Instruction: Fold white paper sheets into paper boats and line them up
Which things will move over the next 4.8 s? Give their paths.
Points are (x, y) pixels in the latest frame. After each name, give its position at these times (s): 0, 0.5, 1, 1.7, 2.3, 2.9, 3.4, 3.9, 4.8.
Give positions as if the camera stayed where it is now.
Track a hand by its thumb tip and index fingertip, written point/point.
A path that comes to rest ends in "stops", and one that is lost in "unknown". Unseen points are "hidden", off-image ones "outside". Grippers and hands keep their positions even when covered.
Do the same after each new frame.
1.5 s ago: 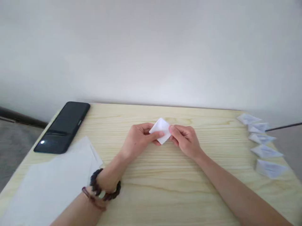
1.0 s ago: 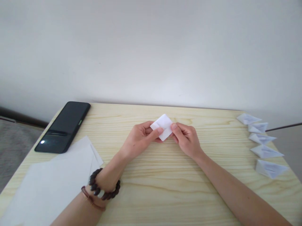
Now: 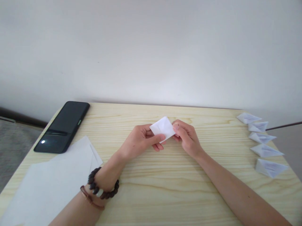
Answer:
folded white paper: (163, 129) (161, 131) (160, 144) (163, 132) (162, 129) (160, 128) (159, 127) (160, 129) (160, 131)
left hand: (168, 138)/(164, 141) (169, 141)/(165, 146) (164, 131)/(156, 144) (166, 133)/(164, 141) (160, 133)/(158, 116) (159, 133)/(159, 130) (155, 130)/(158, 127) (154, 129)/(155, 128) (154, 128)/(149, 130)
right hand: (172, 126)/(176, 138) (169, 128)/(177, 142) (165, 136)/(179, 146) (171, 128)/(179, 140) (168, 126)/(175, 136) (169, 128)/(164, 125) (167, 129)/(163, 126) stops

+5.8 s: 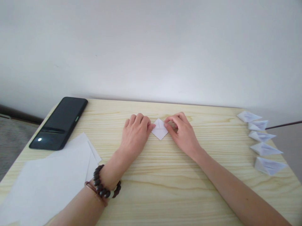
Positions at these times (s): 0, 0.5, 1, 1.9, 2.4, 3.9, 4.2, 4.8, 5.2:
folded white paper: (159, 129) (157, 128) (160, 129) (158, 132) (164, 127) (160, 138) (163, 132) (159, 138) (163, 131)
left hand: (153, 126)/(148, 127) (149, 125)/(155, 120) (157, 129)/(158, 122) (161, 128)/(160, 130) (160, 126)/(163, 124) (161, 129)/(161, 137) (161, 128)/(162, 131) (161, 128)/(160, 135) (160, 125)/(160, 132)
right hand: (166, 124)/(165, 124) (169, 124)/(167, 125) (163, 127)/(163, 123) (164, 129)/(168, 136) (171, 124)/(176, 134) (165, 135)/(176, 142) (168, 129)/(177, 138) (164, 135)/(175, 142) (169, 129)/(178, 138)

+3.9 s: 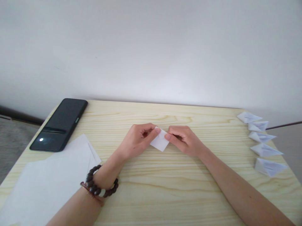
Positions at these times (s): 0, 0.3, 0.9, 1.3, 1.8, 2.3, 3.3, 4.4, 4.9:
folded white paper: (160, 139) (163, 133) (159, 140) (163, 132) (162, 129) (161, 130) (164, 122) (162, 131) (162, 126)
left hand: (161, 130)/(161, 138) (161, 130)/(162, 132) (161, 130)/(160, 136) (160, 127)/(160, 133) (162, 129)/(162, 128) (162, 130)/(160, 129) (160, 127)/(159, 123) (161, 130)/(159, 133) (154, 126)/(159, 125)
right hand: (165, 136)/(176, 144) (168, 130)/(177, 140) (164, 137)/(175, 144) (169, 130)/(178, 139) (170, 129)/(179, 139) (168, 131)/(174, 139) (168, 133)/(172, 140) (165, 136)/(169, 138) (171, 127)/(165, 126)

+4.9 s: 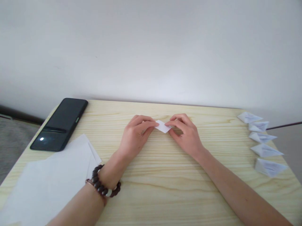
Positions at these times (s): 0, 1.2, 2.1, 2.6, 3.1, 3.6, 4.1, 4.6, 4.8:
left hand: (154, 126)/(159, 125) (152, 125)/(152, 125) (153, 126)/(152, 126) (153, 126)/(149, 129) (155, 126)/(153, 128) (155, 125)/(150, 128) (153, 125)/(149, 126) (155, 126)/(158, 124) (154, 125)/(158, 124)
right hand: (172, 127)/(166, 126) (168, 128)/(166, 129) (169, 125)/(169, 128) (168, 125)/(169, 130) (169, 125)/(169, 129) (170, 125)/(170, 129) (170, 126)/(170, 126) (171, 129)/(163, 132) (175, 129)/(165, 132)

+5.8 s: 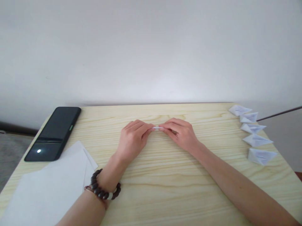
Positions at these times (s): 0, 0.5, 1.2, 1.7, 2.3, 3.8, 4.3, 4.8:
left hand: (153, 129)/(155, 129) (150, 124)/(152, 124) (157, 131)/(154, 130) (156, 129)/(154, 127) (152, 126)/(150, 125) (154, 129)/(155, 119) stops
right hand: (161, 129)/(159, 129) (164, 126)/(162, 131) (162, 128)/(166, 135) (162, 130)/(166, 136) (162, 130)/(166, 135) (158, 141)/(163, 141) (159, 137)/(163, 141) (159, 134)/(162, 140)

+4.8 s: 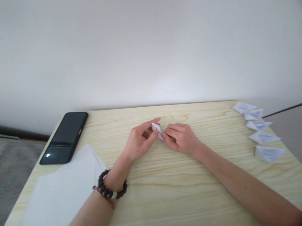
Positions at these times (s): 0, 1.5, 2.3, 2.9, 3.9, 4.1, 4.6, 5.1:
folded white paper: (158, 131) (158, 133) (161, 135) (159, 130) (157, 129) (157, 132) (161, 135) (163, 136)
left hand: (159, 130)/(160, 119) (157, 134)/(151, 144) (157, 136)/(157, 134) (158, 133)/(162, 126) (162, 135)/(161, 133) (162, 137)/(161, 137) (164, 140)/(163, 142) (164, 141)/(162, 145)
right hand: (163, 135)/(167, 140) (164, 135)/(162, 130) (165, 135)/(161, 132) (169, 133)/(160, 131) (166, 129)/(164, 127) (163, 133)/(160, 131) (163, 131)/(162, 132) (164, 132)/(163, 134)

